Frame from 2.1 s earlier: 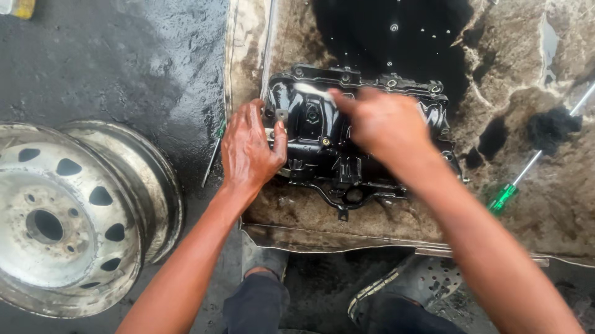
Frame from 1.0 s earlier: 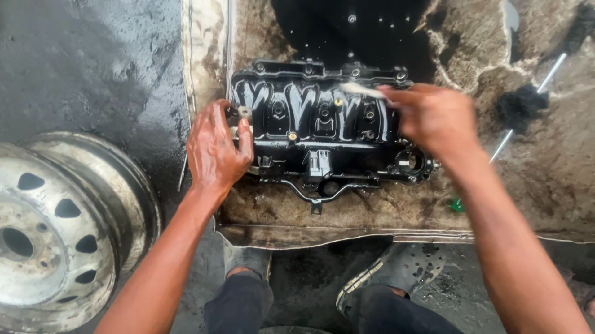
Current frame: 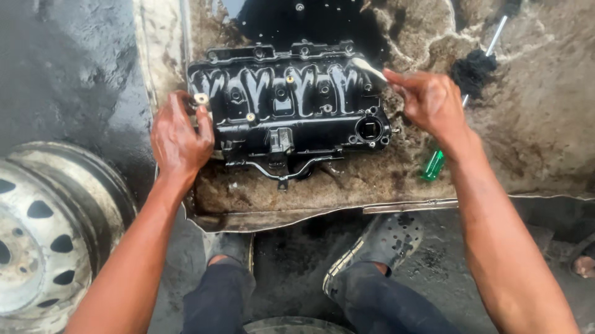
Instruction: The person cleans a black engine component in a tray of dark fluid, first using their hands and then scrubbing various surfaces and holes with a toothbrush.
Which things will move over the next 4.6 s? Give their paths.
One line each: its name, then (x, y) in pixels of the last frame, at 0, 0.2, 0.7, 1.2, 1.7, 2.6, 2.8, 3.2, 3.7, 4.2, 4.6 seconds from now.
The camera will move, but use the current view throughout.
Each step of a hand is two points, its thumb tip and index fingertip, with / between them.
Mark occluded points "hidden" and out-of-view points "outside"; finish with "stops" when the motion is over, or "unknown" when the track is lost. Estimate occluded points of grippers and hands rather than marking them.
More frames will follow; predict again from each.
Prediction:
white and red toothbrush: (382, 76) (390, 93) (386, 85) (387, 88) (382, 97) (379, 97) (382, 104) (398, 129) (382, 118) (380, 121) (397, 145)
left hand: (199, 108)/(189, 97) (202, 106)/(191, 95) (197, 101)/(183, 90) (201, 101)/(185, 92) (196, 102)/(181, 88) (194, 102)/(182, 90) (194, 103)/(183, 91) stops
right hand: (405, 84)/(386, 78) (404, 107)/(393, 93) (404, 102)/(394, 87) (398, 105)/(388, 90) (395, 103)/(384, 93) (387, 97)/(374, 89) (390, 104)/(377, 97) (407, 137)/(395, 125) (394, 133)/(384, 115) (394, 141)/(383, 118) (424, 156)/(401, 141)

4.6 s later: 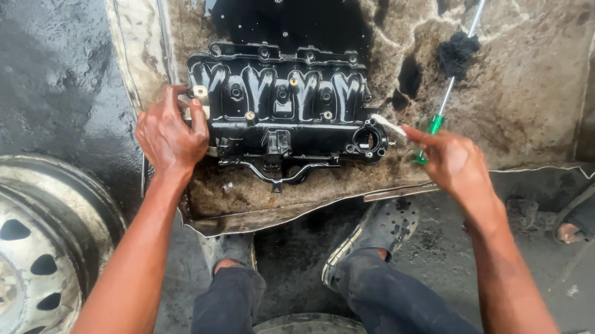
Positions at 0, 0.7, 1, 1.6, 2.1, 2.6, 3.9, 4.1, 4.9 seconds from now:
white and red toothbrush: (403, 132) (390, 101) (358, 99) (372, 80) (364, 78) (347, 81) (337, 65) (360, 73) (247, 61)
right hand: (431, 141)/(407, 127) (415, 108)/(396, 101) (397, 101)/(369, 96) (403, 77)/(380, 77) (399, 84)/(373, 77) (383, 89)/(351, 79) (366, 74)/(343, 62) (382, 87)/(365, 70) (288, 73)/(253, 58)

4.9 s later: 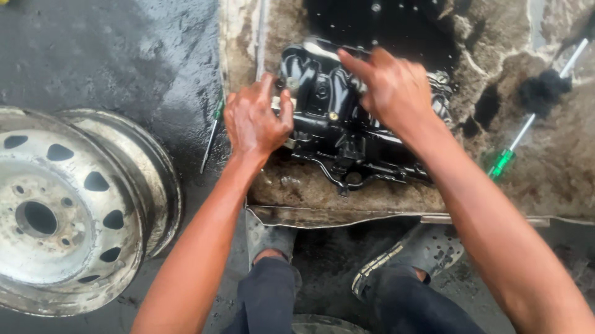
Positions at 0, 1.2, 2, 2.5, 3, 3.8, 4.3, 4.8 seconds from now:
white and red toothbrush: (337, 58) (337, 79) (328, 104) (347, 141) (340, 143) (325, 125) (384, 138) (369, 161)
left hand: (284, 90)/(274, 79) (290, 91)/(279, 75) (284, 89)/(279, 79) (280, 85)/(273, 71) (279, 86)/(273, 75) (272, 87)/(266, 77) stops
right hand: (376, 75)/(345, 55) (368, 95)/(342, 83) (377, 107)/(334, 102) (392, 160)/(347, 135) (390, 158)/(343, 138) (350, 162)/(332, 121) (410, 158)/(383, 134) (398, 195)/(385, 159)

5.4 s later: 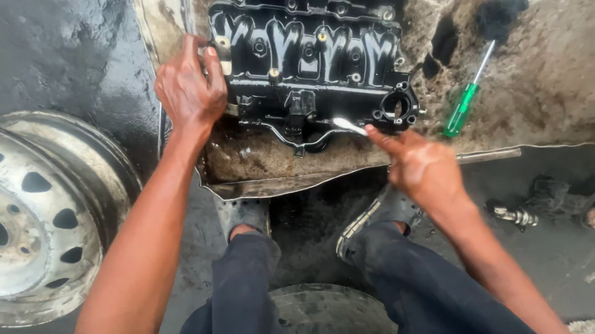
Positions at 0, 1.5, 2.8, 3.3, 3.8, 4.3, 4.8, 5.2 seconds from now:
white and red toothbrush: (365, 132) (435, 150) (358, 130) (384, 99) (375, 117) (364, 99) (328, 98) (294, 104)
right hand: (398, 156)/(368, 129) (460, 168)/(438, 145) (387, 157)/(366, 128) (402, 138)/(389, 98) (385, 154)/(383, 114) (369, 135)/(363, 103) (356, 114)/(327, 94) (340, 120)/(295, 98)

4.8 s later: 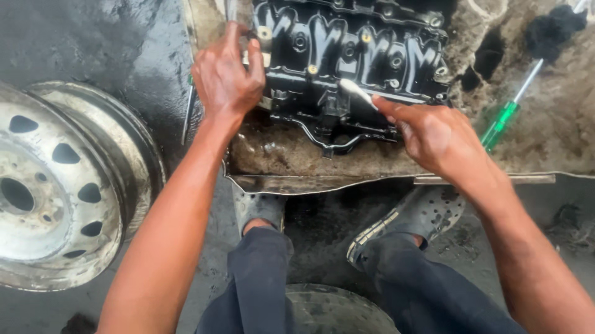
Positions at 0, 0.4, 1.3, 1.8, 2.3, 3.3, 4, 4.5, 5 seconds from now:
white and red toothbrush: (372, 102) (334, 105) (297, 79) (282, 65) (268, 72) (315, 68) (327, 63) (381, 19) (369, 55)
black engine cover: (347, 72) (346, 71) (341, 67) (340, 72) (336, 72) (333, 60) (338, 66) (352, 68) (353, 66)
left hand: (249, 41)/(245, 31) (249, 43)/(247, 35) (231, 27)/(250, 43) (241, 29)/(251, 49) (241, 33)/(251, 43) (247, 43)/(255, 32) (255, 51)/(256, 62) (258, 55)/(257, 67) (256, 54)/(255, 66)
right hand: (399, 121)/(372, 98) (381, 126)/(337, 99) (327, 65)/(296, 73) (299, 38)/(283, 59) (292, 41)/(268, 60) (334, 55)/(318, 53) (341, 56)/(333, 56) (393, 14)/(397, 18) (381, 51)/(377, 52)

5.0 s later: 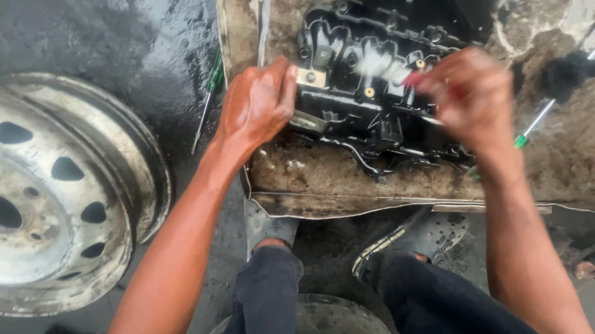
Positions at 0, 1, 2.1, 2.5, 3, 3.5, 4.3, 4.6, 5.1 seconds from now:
white and red toothbrush: (411, 79) (433, 29) (416, 105) (388, 101) (411, 102) (475, 105) (484, 98) (485, 80) (495, 99)
black engine cover: (395, 91) (392, 91) (385, 84) (378, 84) (378, 81) (378, 81) (372, 76) (375, 78) (368, 72)
left hand: (291, 68)/(286, 79) (281, 69)/(280, 80) (273, 64)/(270, 74) (272, 63)/(269, 72) (268, 57)/(267, 58) (264, 51)/(264, 57) (255, 50)/(257, 37) (263, 51)/(263, 50) (251, 43)/(252, 41)
right hand: (424, 76)/(420, 78) (454, 11)/(443, 11) (427, 130)/(420, 104) (417, 108)/(396, 101) (441, 126)/(419, 103) (494, 114)/(485, 111) (501, 95)/(490, 98) (504, 80)/(492, 83) (506, 95)/(500, 93)

